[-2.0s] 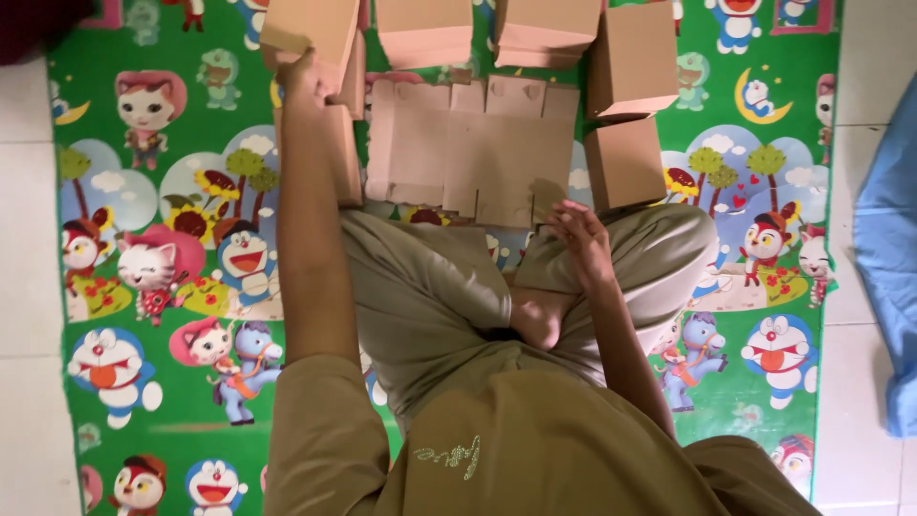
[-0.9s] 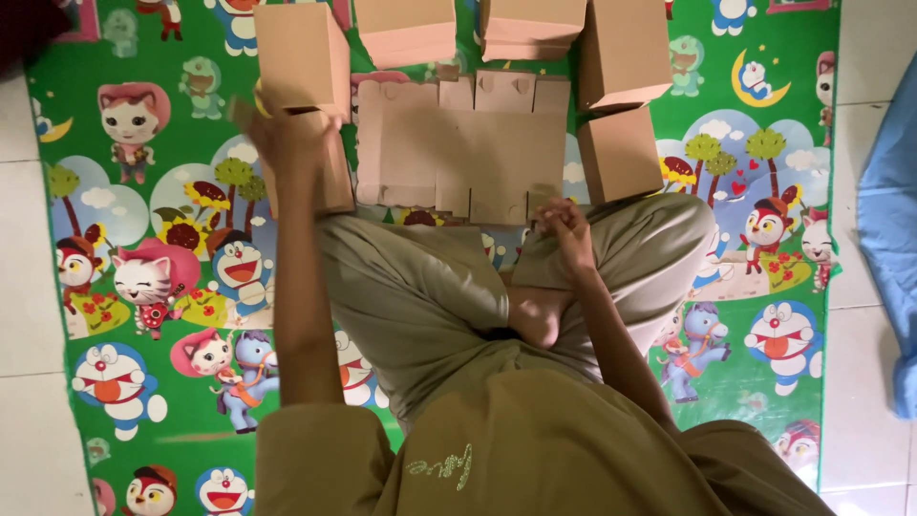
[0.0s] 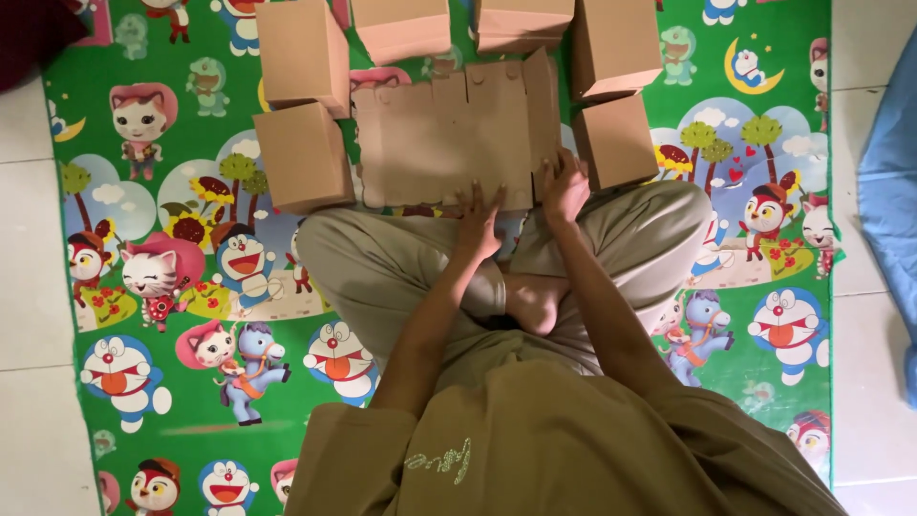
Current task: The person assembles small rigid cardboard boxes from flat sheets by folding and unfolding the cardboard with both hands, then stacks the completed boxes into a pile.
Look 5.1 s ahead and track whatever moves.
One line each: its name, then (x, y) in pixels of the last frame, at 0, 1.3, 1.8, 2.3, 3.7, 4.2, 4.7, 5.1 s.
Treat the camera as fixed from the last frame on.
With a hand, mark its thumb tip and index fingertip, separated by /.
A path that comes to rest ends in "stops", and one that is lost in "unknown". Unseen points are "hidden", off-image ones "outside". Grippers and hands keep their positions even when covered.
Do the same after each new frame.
die-cut cardboard sheet: (456, 139) (450, 141) (448, 144) (444, 140) (439, 151) stops
left hand: (502, 235)/(503, 187) (515, 202)/(514, 171) (518, 224)/(510, 201) (505, 222)/(506, 196) (431, 206)/(430, 159) (398, 194)/(412, 170) (433, 180)/(422, 165) (423, 187)/(423, 173)
right hand: (543, 164)/(555, 152) (525, 199)/(514, 175) (509, 97)/(505, 73) (502, 177)/(520, 153) (467, 216)/(451, 186) (453, 132)/(441, 98) (449, 199)/(433, 177) (448, 192)/(421, 137)

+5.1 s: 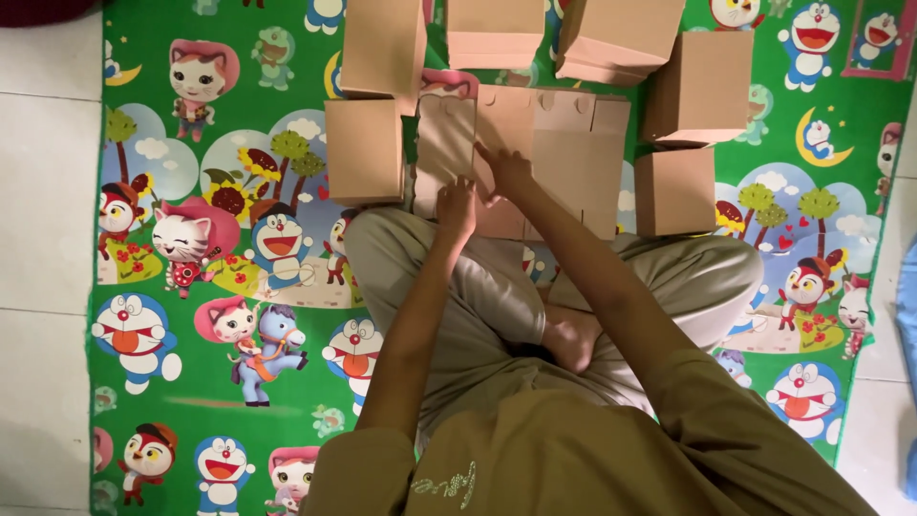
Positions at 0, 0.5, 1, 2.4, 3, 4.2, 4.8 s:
die-cut cardboard sheet: (490, 162) (486, 167) (480, 161) (488, 159) (504, 158) (531, 161) (530, 140)
left hand: (468, 197)/(469, 183) (460, 190)/(417, 171) (476, 168)/(446, 174) (428, 181)/(411, 161) (465, 170)/(451, 112) (524, 218)/(512, 142) (536, 199)/(505, 149)
right hand: (489, 205)/(474, 147) (462, 180)/(475, 143) (489, 165)/(497, 159) (528, 202)/(564, 155) (531, 199)/(565, 148) (545, 210)/(568, 154) (536, 196)/(575, 153)

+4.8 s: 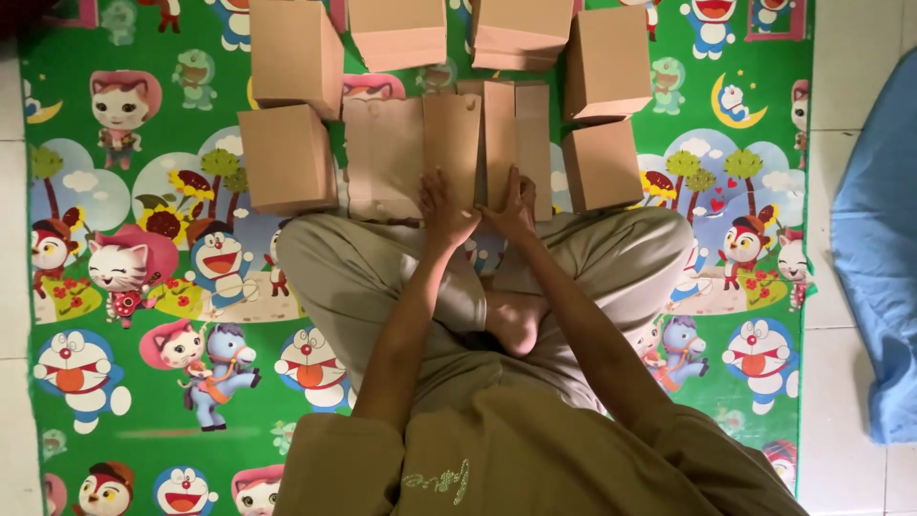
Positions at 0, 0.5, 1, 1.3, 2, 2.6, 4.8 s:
die-cut cardboard sheet: (466, 152) (464, 152) (462, 156) (466, 156) (443, 154) (440, 158) (444, 152)
left hand: (479, 210)/(441, 164) (392, 182)/(387, 171) (372, 181)/(381, 180) (450, 212)/(450, 207) (470, 196)/(445, 183) (487, 211)/(481, 170) (374, 203)/(382, 186)
right hand: (479, 206)/(512, 160) (554, 196)/(560, 158) (548, 197)/(557, 173) (526, 216)/(568, 187) (519, 204)/(525, 204) (499, 187)/(522, 165) (428, 223)/(414, 196)

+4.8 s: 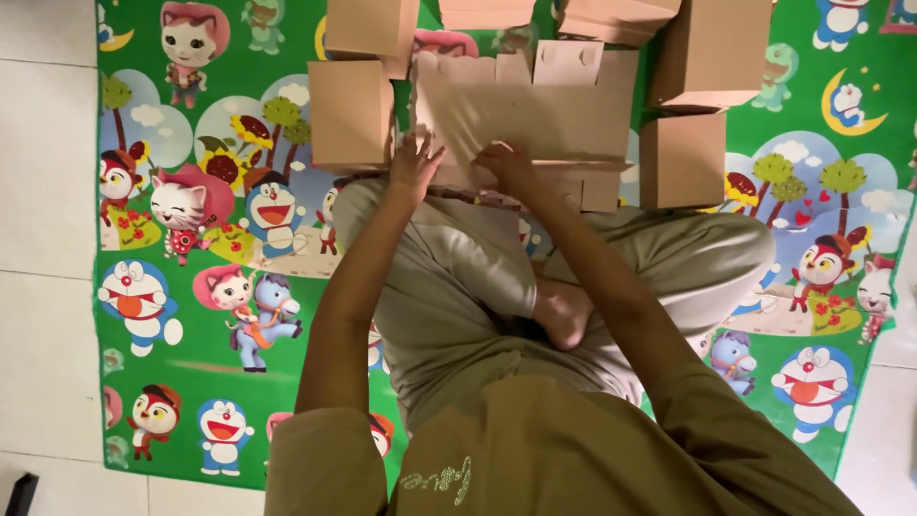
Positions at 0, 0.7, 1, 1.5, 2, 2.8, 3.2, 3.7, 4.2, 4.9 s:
die-cut cardboard sheet: (516, 122) (525, 135) (525, 128) (522, 131) (520, 123) (512, 135) (518, 138) (514, 147) (504, 152) (506, 133)
left hand: (433, 166)/(444, 149) (432, 176)/(444, 151) (430, 171)/(441, 154) (428, 168)/(434, 159) (427, 153)/(431, 153) (456, 200)/(432, 158) (473, 202)/(447, 154) (481, 155)/(470, 141) (552, 119)/(565, 81) (545, 175)/(550, 139)
right hand: (487, 196)/(477, 165) (499, 163)/(497, 159) (486, 207)/(472, 167) (488, 160)/(490, 157) (480, 164)/(470, 157) (477, 189)/(461, 164) (460, 193)/(455, 163) (534, 206)/(529, 200) (596, 164)/(601, 96) (590, 163)/(575, 119)

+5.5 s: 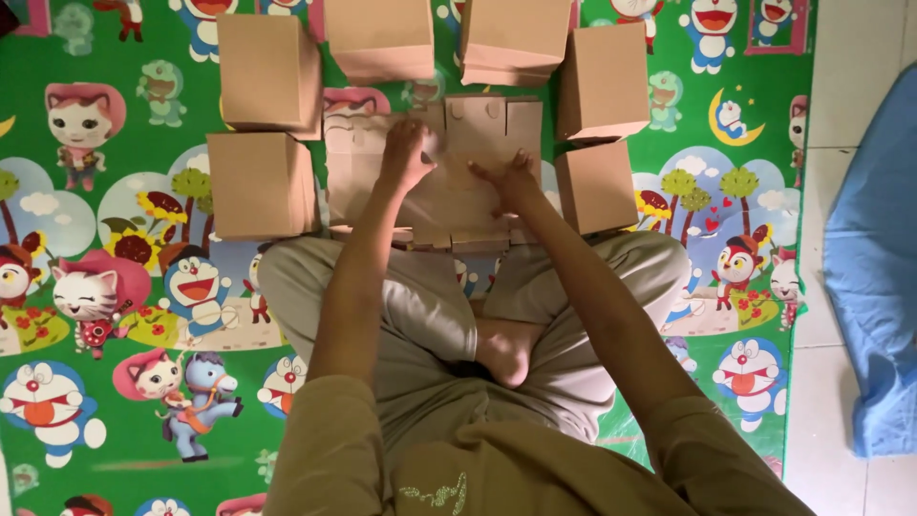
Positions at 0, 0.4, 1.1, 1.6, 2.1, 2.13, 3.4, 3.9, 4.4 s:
die-cut cardboard sheet: (436, 176) (444, 172) (460, 173) (458, 172) (448, 188) (447, 190) (461, 201) (451, 240) (459, 253)
left hand: (438, 170)/(429, 132) (469, 203)/(451, 147) (404, 138)/(396, 104) (409, 174)/(386, 138) (434, 209)/(410, 156) (434, 208)/(413, 156) (541, 207)/(544, 203) (525, 263)/(507, 252) (533, 273)/(522, 271)
right hand: (495, 214)/(473, 164) (498, 190)/(469, 157) (508, 183)/(486, 149) (513, 199)/(472, 154) (493, 181)/(465, 170) (492, 181)/(467, 168) (527, 247)/(531, 269) (530, 255)/(530, 253) (545, 259)/(542, 256)

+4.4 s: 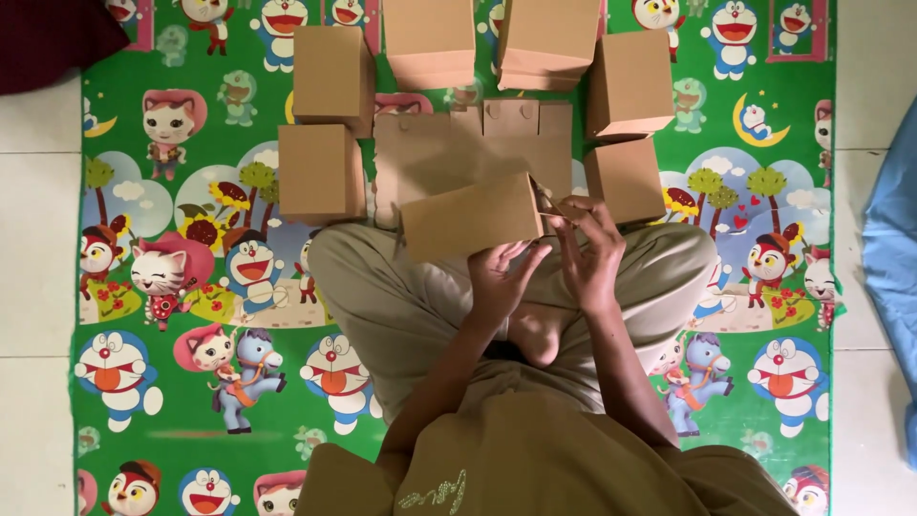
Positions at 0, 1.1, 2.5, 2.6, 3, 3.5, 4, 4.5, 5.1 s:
die-cut cardboard sheet: (473, 218) (470, 200) (436, 166) (434, 173) (420, 168) (459, 182) (456, 179) (471, 176) (458, 177)
left hand: (544, 242)/(534, 241) (541, 238)/(528, 223) (476, 253)/(470, 249) (472, 257)/(466, 253) (493, 238)/(486, 217) (514, 256)/(508, 242) (510, 242)/(496, 234) (509, 244)/(497, 247) (502, 184)/(490, 179)
right hand: (552, 216)/(549, 214) (550, 229)/(561, 223) (523, 192)/(533, 177) (514, 191)/(519, 178) (510, 220)/(510, 217) (515, 245)/(521, 243) (506, 245)/(509, 243) (501, 254)/(501, 250) (495, 228)/(505, 219)

